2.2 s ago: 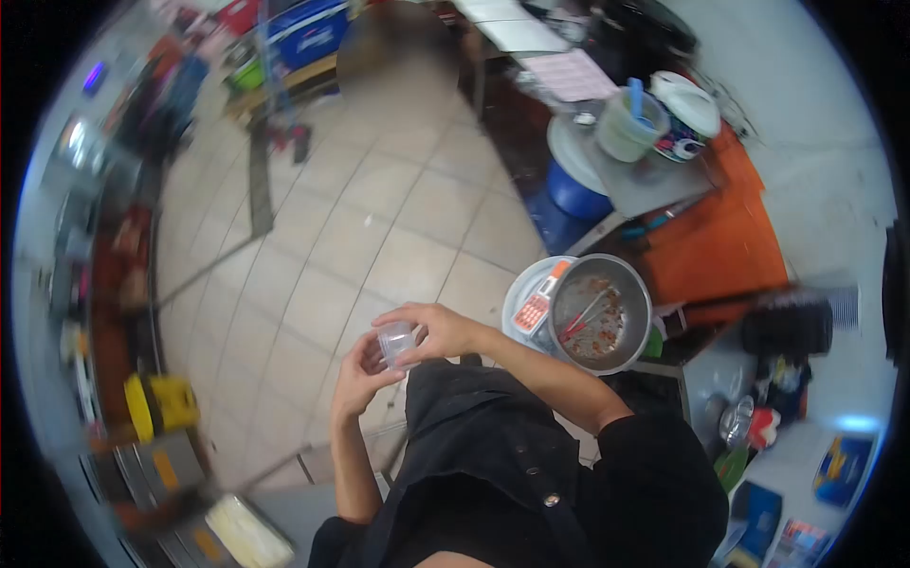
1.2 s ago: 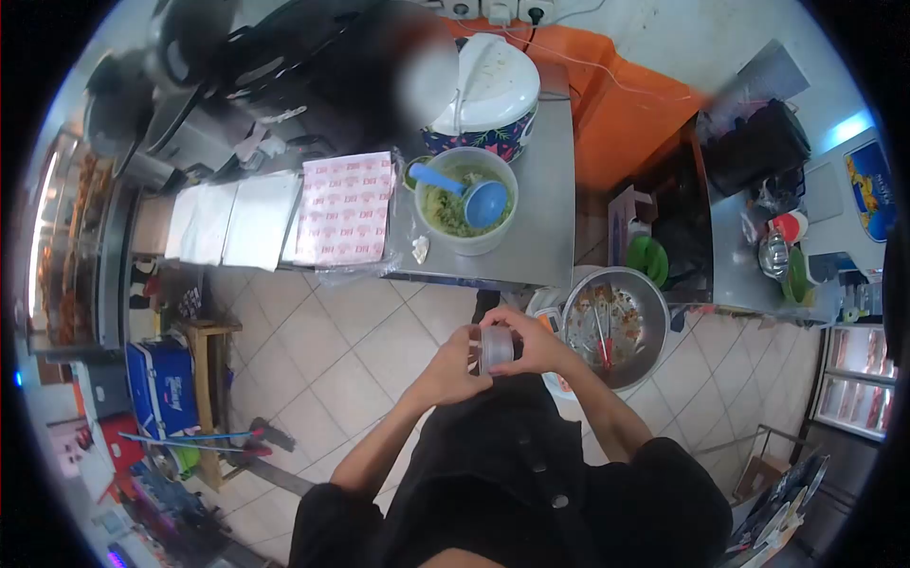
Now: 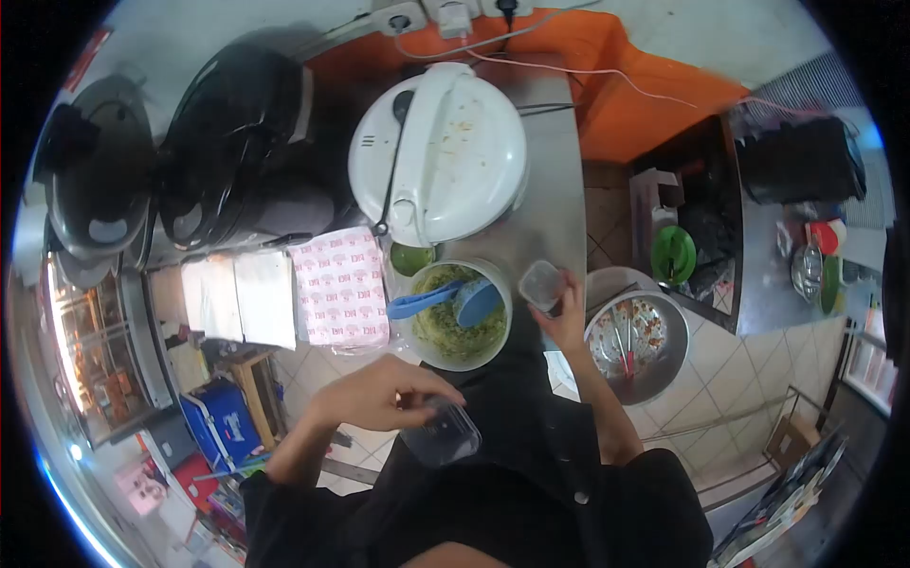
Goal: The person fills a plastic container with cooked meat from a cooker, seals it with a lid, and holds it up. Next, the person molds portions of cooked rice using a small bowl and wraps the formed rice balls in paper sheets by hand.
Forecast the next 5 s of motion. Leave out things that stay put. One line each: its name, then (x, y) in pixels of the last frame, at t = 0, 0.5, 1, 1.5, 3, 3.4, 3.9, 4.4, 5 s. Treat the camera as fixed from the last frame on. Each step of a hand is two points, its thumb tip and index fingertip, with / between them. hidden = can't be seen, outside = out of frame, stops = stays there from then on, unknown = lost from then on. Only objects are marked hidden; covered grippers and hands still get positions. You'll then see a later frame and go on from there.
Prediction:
clear plastic container: (441, 432) (402, 426) (316, 410) (303, 402) (291, 394) (281, 411) (281, 416) (272, 433) (275, 425)
white rice cooker lid: (438, 156) (438, 156) (406, 172) (433, 100) outside stops
black spoon: (394, 153) (378, 160) (387, 99) (398, 42) hidden (452, 180) (457, 145) (486, 172) (456, 184)
left hand: (436, 416)/(457, 395) (379, 450)/(411, 401) (321, 442)/(312, 388) (312, 433)/(295, 377) (300, 425)/(273, 364) (291, 439)/(266, 387) (289, 442)/(264, 396) (281, 454)/(260, 412) (283, 449)/(260, 402)
right hand: (534, 307)/(553, 289) (379, 241)/(366, 220) (322, 192)/(323, 168) (358, 93)/(394, 70) (476, 151)/(481, 149) (462, 173)/(467, 171) (466, 139)/(463, 131) (481, 171)/(480, 161) (472, 179)/(475, 173)

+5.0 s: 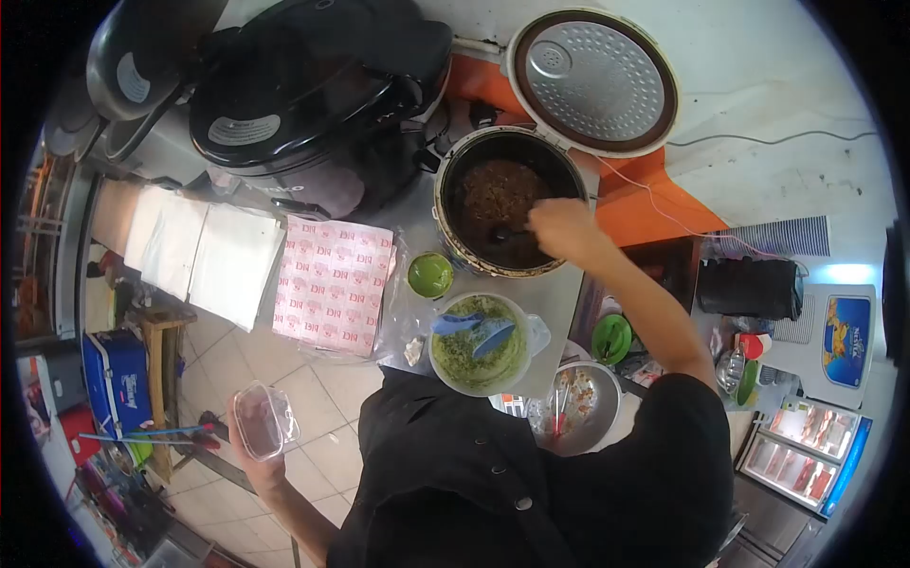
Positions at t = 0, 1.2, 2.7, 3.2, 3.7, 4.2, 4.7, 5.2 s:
clear plastic container: (264, 422) (271, 409) (326, 352) (426, 248) (440, 212) (523, 181) (520, 195) (513, 193)
black spoon: (519, 233) (551, 244) (504, 228) (497, 216) (537, 196) (566, 191) (584, 197) (574, 202)
left hand: (280, 455)/(241, 387) (288, 441)/(250, 378) (343, 379)/(310, 318) (428, 279)/(404, 218) (446, 238)/(427, 182) (527, 213)/(500, 165) (522, 227)/(499, 173) (514, 227)/(489, 173)
right hand: (544, 236)/(545, 232) (570, 225)/(569, 221) (517, 228)/(508, 228) (510, 217)/(501, 215) (549, 195)/(539, 193) (586, 198)/(571, 183) (620, 219)/(604, 198) (597, 222)/(587, 208)

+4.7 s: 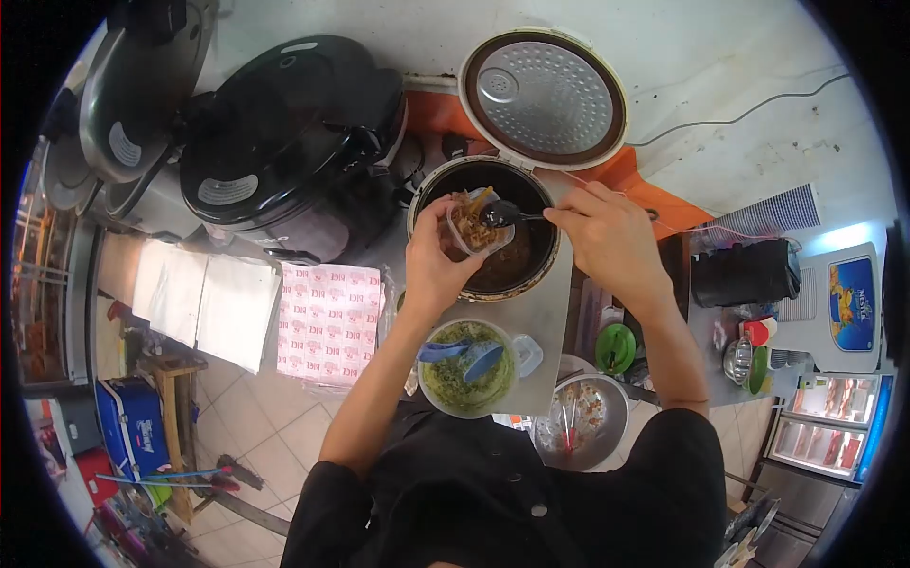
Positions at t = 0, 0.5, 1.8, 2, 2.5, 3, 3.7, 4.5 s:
clear plastic container: (479, 223) (471, 222) (449, 231) (406, 244) (367, 259) (416, 224) (468, 203) (430, 223)
black spoon: (533, 216) (527, 222) (493, 234) (521, 201) (472, 222) (521, 191) (507, 204) (498, 189)
left hand: (485, 253)/(457, 205) (477, 254)/(447, 206) (462, 262)/(427, 219) (420, 271)/(383, 235) (383, 289)/(343, 250) (428, 251)/(392, 211) (475, 234)/(448, 189) (438, 252)/(408, 196)
right hand: (573, 231)/(554, 213) (552, 238)/(541, 225) (525, 239)/(514, 236) (536, 206)/(529, 199) (483, 221)/(482, 224) (534, 197)/(527, 196) (540, 215)/(523, 204) (515, 203)/(508, 195)

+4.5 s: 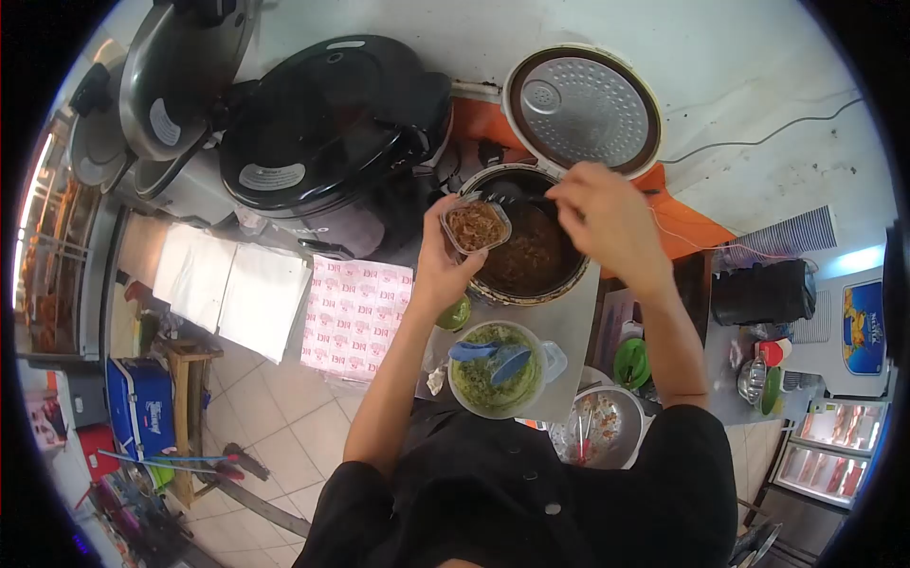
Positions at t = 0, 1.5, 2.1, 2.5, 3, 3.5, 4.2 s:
clear plastic container: (475, 224) (504, 212) (501, 224) (491, 221) (419, 241) (359, 292) (360, 295)
black spoon: (545, 196) (560, 210) (555, 214) (532, 218) (540, 242) (503, 252) (505, 259)
left hand: (480, 253)/(455, 197) (523, 242)/(491, 188) (518, 254)/(489, 194) (510, 249)/(475, 199) (439, 273)/(396, 229) (395, 316)/(340, 271) (398, 317)/(342, 272)
right hand: (560, 210)/(554, 202) (585, 219)/(574, 209) (579, 222)/(566, 210) (557, 226)/(552, 219) (555, 240)/(552, 232) (514, 249)/(511, 250) (520, 262)/(513, 259)

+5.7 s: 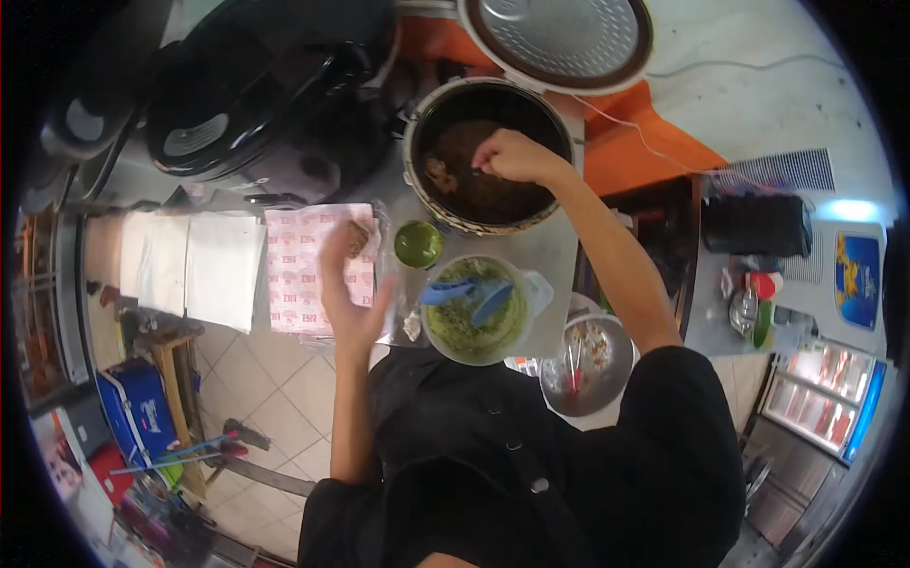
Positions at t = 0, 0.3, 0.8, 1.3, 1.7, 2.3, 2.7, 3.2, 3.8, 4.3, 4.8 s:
black spoon: (473, 170) (475, 162) (483, 170) (487, 165) (490, 161) stops
clear plastic lid: hidden hidden hidden hidden hidden hidden (638, 532) (638, 532) (636, 526) (613, 537) (467, 558)
clear plastic lid: hidden hidden hidden hidden hidden hidden (636, 533) (636, 533) (632, 525) (616, 534) (472, 556)
left hand: (392, 275)/(345, 230) (557, 334)/(564, 302) (390, 317)/(383, 295) (295, 363)/(282, 356) (217, 268)/(202, 263) (180, 347)/(181, 346) (328, 317)/(325, 316) (493, 354)/(483, 345) (614, 467)/(609, 456) (606, 536)/(611, 512) (475, 551)/(457, 527)
right hand: (487, 166)/(476, 164) (486, 159)/(480, 160) (495, 174)/(486, 172) (498, 184)/(494, 171) (508, 171)/(507, 163) (531, 209)/(549, 192) (549, 480)/(556, 477) (559, 508)/(560, 501) (629, 520)/(636, 526) (602, 536)/(615, 510) (475, 554)/(462, 525)

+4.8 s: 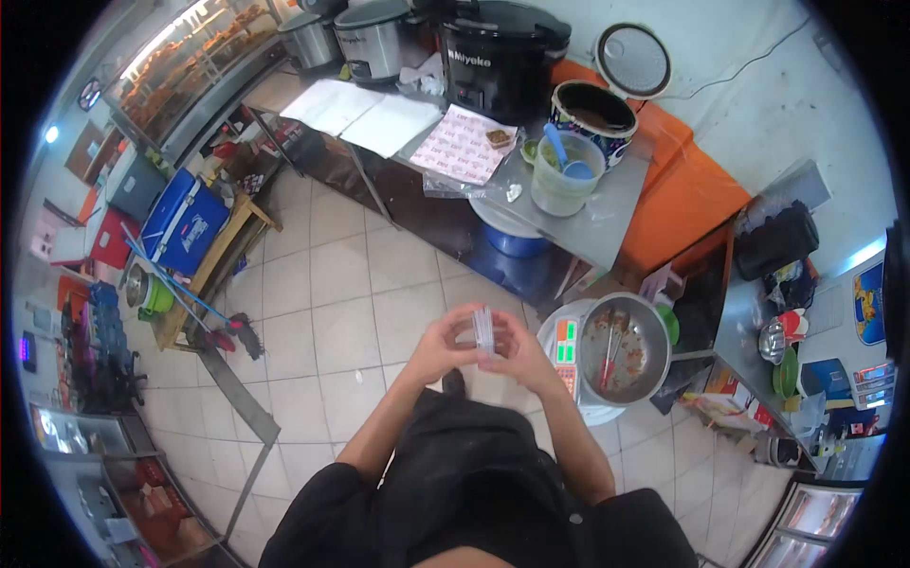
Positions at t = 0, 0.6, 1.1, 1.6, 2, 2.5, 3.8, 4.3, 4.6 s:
clear plastic container: (498, 138) (498, 138) (498, 138) (499, 132) (499, 133) (464, 92) (121, 366) (93, 382) (84, 356)
clear plastic lid: (481, 331) (485, 128) (506, 122) (507, 119) (506, 119) (465, 71) (108, 363) (84, 381) (77, 355)
clear plastic lid: (488, 332) (632, 197) (613, 177) (611, 176) (609, 163) hidden hidden hidden hidden
left hand: (485, 356)/(483, 307) (497, 146)/(482, 119) (506, 138)/(502, 120) (511, 142)/(513, 128) (500, 144)/(494, 112) (470, 102)/(447, 69) (108, 373)/(114, 376) (85, 388)/(90, 390) (78, 358)/(81, 359)
right hand: (480, 366)/(488, 312) (619, 206)/(642, 209) (602, 196)/(627, 185) (605, 190)/(626, 185) (645, 159)/(657, 159) (484, 85)/(486, 92) (110, 358)/(118, 364) (85, 373)/(90, 379) (78, 350)/(82, 352)

